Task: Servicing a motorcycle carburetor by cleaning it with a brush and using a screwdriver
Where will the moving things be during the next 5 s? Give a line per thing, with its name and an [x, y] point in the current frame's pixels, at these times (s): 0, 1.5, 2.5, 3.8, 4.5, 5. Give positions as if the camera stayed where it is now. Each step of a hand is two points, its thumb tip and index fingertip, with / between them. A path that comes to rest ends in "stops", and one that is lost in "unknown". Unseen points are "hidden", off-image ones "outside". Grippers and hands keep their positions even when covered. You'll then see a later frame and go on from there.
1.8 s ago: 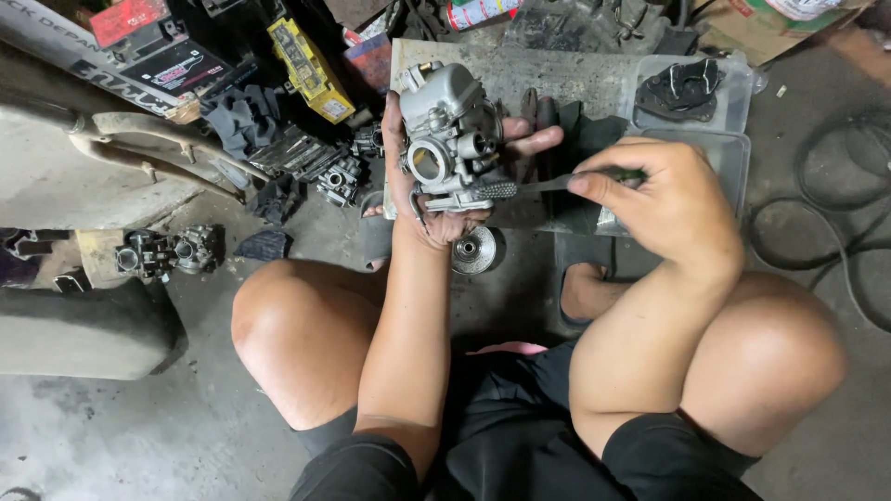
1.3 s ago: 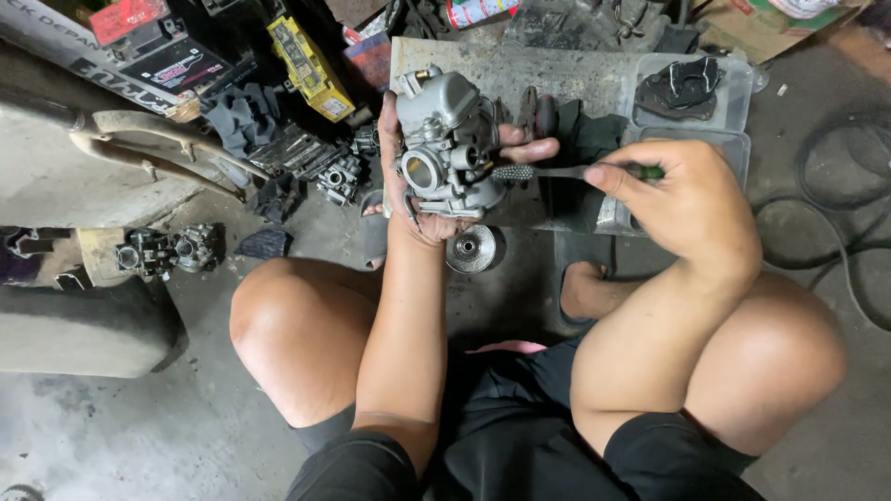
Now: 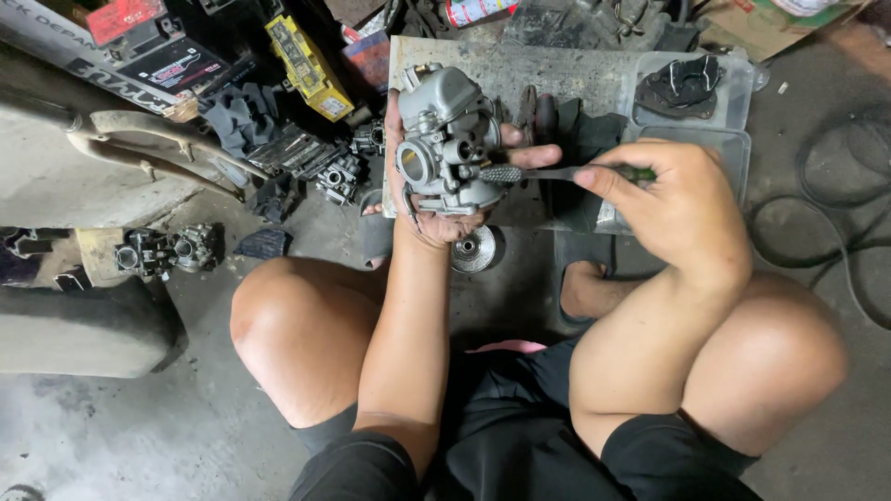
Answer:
silver metal carburetor: [445, 138] [447, 155] [485, 120] [528, 151] [476, 133] [463, 122]
green-handled toothbrush: [564, 174] [559, 115] [575, 86] [668, 167] [542, 149] [543, 165]
left hand: [400, 90]/[514, 131] [378, 126]/[459, 94] [472, 120]/[448, 84] [451, 104]/[528, 119] [401, 99]/[461, 95] [393, 126]/[438, 95]
right hand: [583, 177]/[595, 170] [549, 165]/[562, 162] [549, 123]/[546, 133] [574, 148]/[569, 105] [557, 142]/[554, 151] [572, 169]/[581, 157]

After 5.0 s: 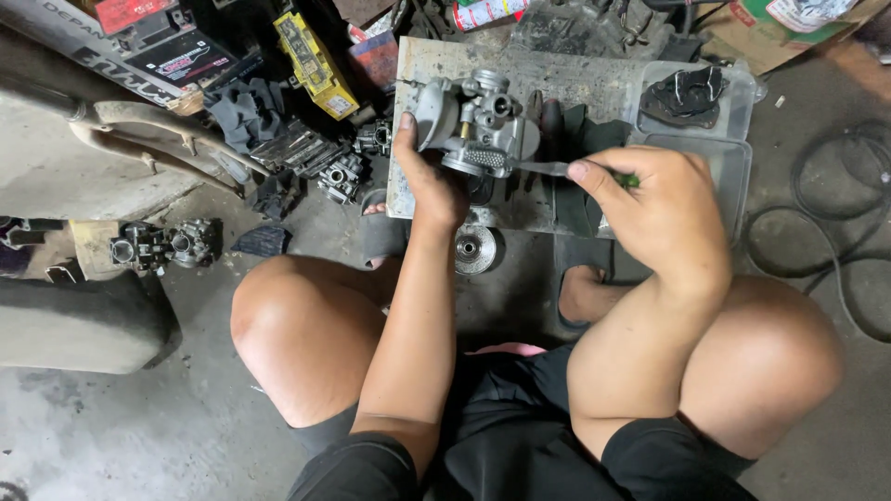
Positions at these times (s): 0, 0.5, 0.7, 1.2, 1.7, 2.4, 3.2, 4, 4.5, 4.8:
silver metal carburetor: [471, 122] [449, 114] [447, 115] [445, 114] [451, 140] [453, 155] [475, 172] [482, 174] [480, 168] [468, 197]
green-handled toothbrush: [551, 168] [557, 165] [547, 164] [558, 145] [582, 149] [592, 153] [586, 171] [610, 165] [603, 174] [599, 166]
left hand: [400, 124]/[445, 95] [390, 144]/[416, 113] [393, 146]/[416, 120] [387, 142]/[418, 107] [360, 135]/[419, 100] [365, 130]/[434, 93] [394, 127]/[455, 108] [408, 124]/[467, 116] [412, 120]/[469, 114] [405, 129]/[452, 115]
right hand: [580, 173]/[589, 161] [589, 174]/[590, 184] [577, 173]/[580, 186] [589, 154]/[596, 153] [616, 157]/[618, 156] [623, 160]/[620, 163] [620, 175]/[628, 168] [642, 172]/[652, 162] [636, 180]/[656, 170] [630, 171]/[631, 166]

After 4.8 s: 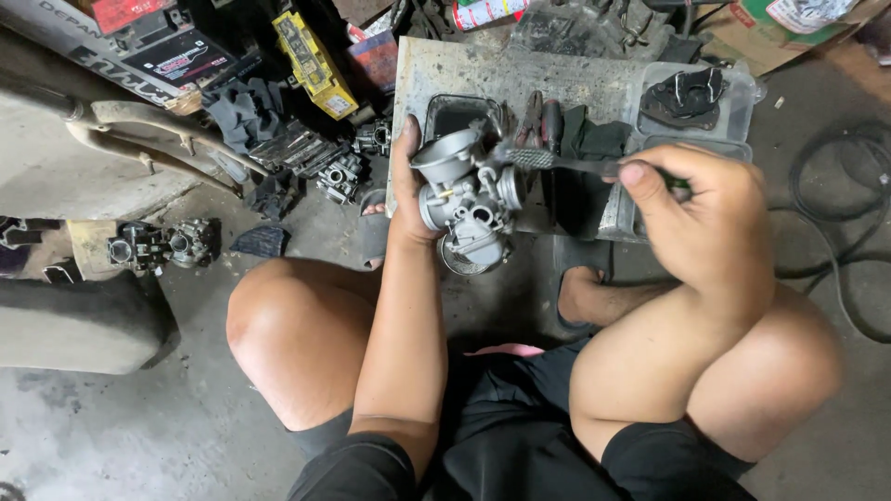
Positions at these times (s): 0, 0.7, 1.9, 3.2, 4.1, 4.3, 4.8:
silver metal carburetor: [465, 198] [447, 220] [452, 225] [455, 173] [453, 169] [460, 175] [443, 172]
green-handled toothbrush: [596, 167] [566, 193] [561, 203] [615, 126] [569, 174] [570, 169] [570, 180]
left hand: [401, 128]/[448, 115] [397, 128]/[476, 126] [417, 128]/[454, 125] [369, 133]/[434, 107] [371, 142]/[429, 117] [381, 141]/[439, 126] [360, 135]/[424, 101]
right hand: [627, 172]/[628, 167] [599, 193]/[595, 183] [591, 200]/[582, 191] [616, 154]/[623, 155] [598, 183]/[592, 185] [601, 175]/[592, 181] [600, 180]/[598, 179]

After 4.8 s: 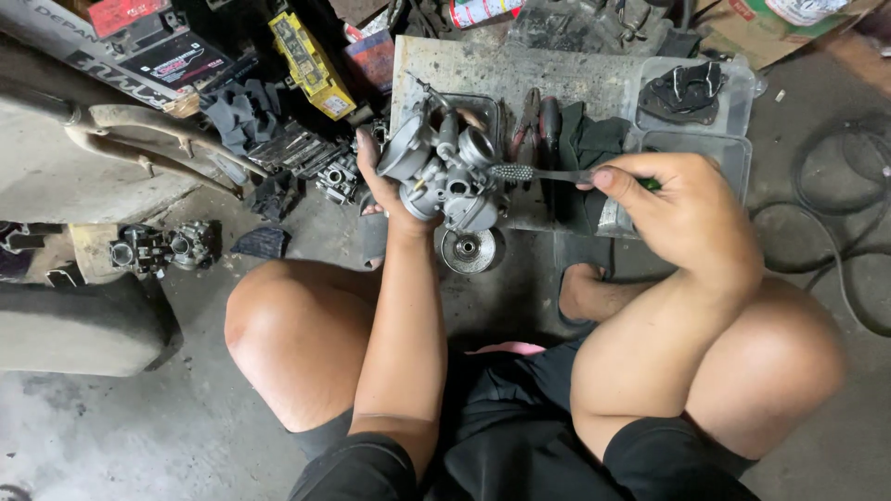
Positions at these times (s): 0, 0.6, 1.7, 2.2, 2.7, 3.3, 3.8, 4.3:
silver metal carburetor: [443, 170] [438, 168] [459, 167] [461, 151] [454, 138] [453, 124] stops
green-handled toothbrush: [571, 177] [554, 189] [578, 179] [569, 185] [560, 202] [559, 185] [551, 186] [576, 135]
left hand: [359, 134]/[423, 98] [351, 131]/[423, 99] [383, 114]/[437, 98] [375, 109]/[437, 91] [364, 110]/[435, 87] [364, 106]/[435, 78] stops
right hand: [601, 177]/[599, 176] [589, 191]/[583, 181] [610, 182]/[615, 176] [602, 188]/[602, 178] [590, 204]/[590, 193] [587, 185]/[595, 177] [575, 186]/[580, 176] [582, 185]/[596, 172]

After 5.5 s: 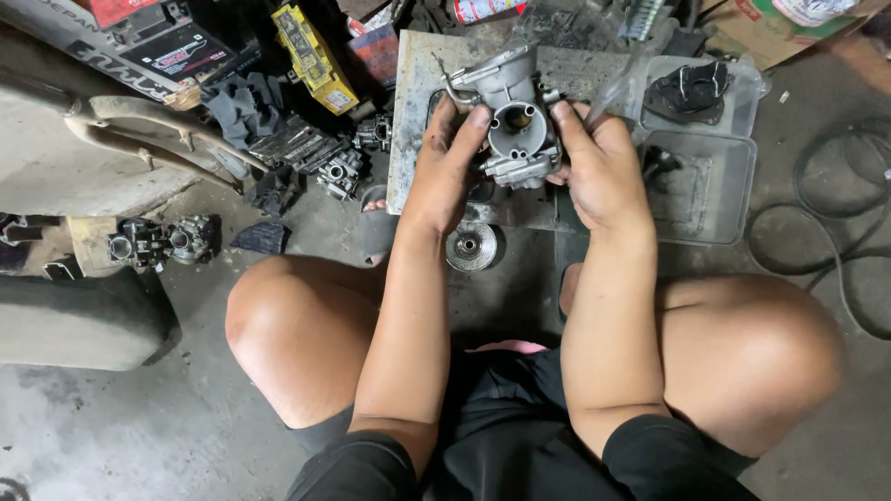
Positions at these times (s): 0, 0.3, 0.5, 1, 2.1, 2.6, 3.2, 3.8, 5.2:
silver metal carburetor: [512, 120] [494, 125] [473, 114] [459, 108] [441, 111] [440, 111] [444, 99] stops
green-handled toothbrush: [618, 77] [558, 83] [568, 110] [538, 202] [547, 131] [546, 138] [539, 170] [540, 169] [531, 165]
left hand: [482, 119]/[483, 92] [445, 103]/[475, 114] [420, 96]/[454, 88] [403, 92]/[435, 83] [385, 94]/[441, 80] [385, 96]/[442, 77] [385, 93]/[429, 72] [383, 93]/[426, 76] [385, 92]/[434, 80]
right hand: [562, 111]/[547, 126] [542, 122]/[540, 120] [592, 114]/[578, 115] [567, 191]/[577, 180] [574, 133]/[584, 172] [574, 140]/[592, 184] [561, 165]/[580, 170] [560, 161]/[587, 165] [550, 161]/[570, 154]

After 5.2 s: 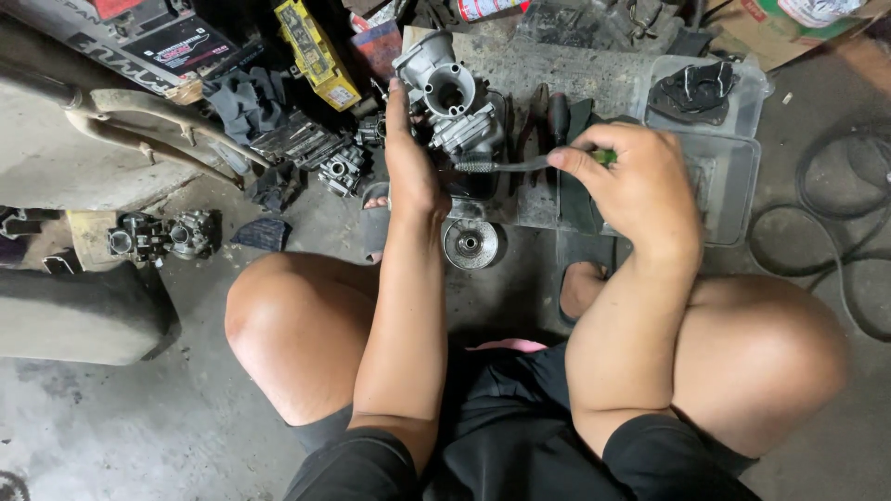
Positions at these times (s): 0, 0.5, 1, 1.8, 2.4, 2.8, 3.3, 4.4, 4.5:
silver metal carburetor: [448, 97] [446, 95] [451, 94] [463, 108] [475, 115] [481, 117] [489, 111] [520, 100] [516, 105]
green-handled toothbrush: [535, 164] [524, 172] [550, 154] [579, 149] [578, 150] [588, 153] [589, 88] [585, 83] [581, 89]
left hand: [389, 89]/[438, 77] [387, 89]/[432, 74] [391, 88]/[434, 73] [401, 89]/[463, 93] [416, 88]/[465, 79] [420, 87]/[463, 79] [436, 90]/[460, 82] [490, 103]/[496, 118] [487, 111]/[491, 125]
right hand: [554, 161]/[574, 154] [543, 168]/[565, 163] [573, 152]/[596, 147] [606, 149]/[612, 159] [610, 149]/[616, 167] [614, 150]/[619, 167] [560, 152]/[596, 141] [555, 131]/[561, 140] [550, 135]/[555, 147]

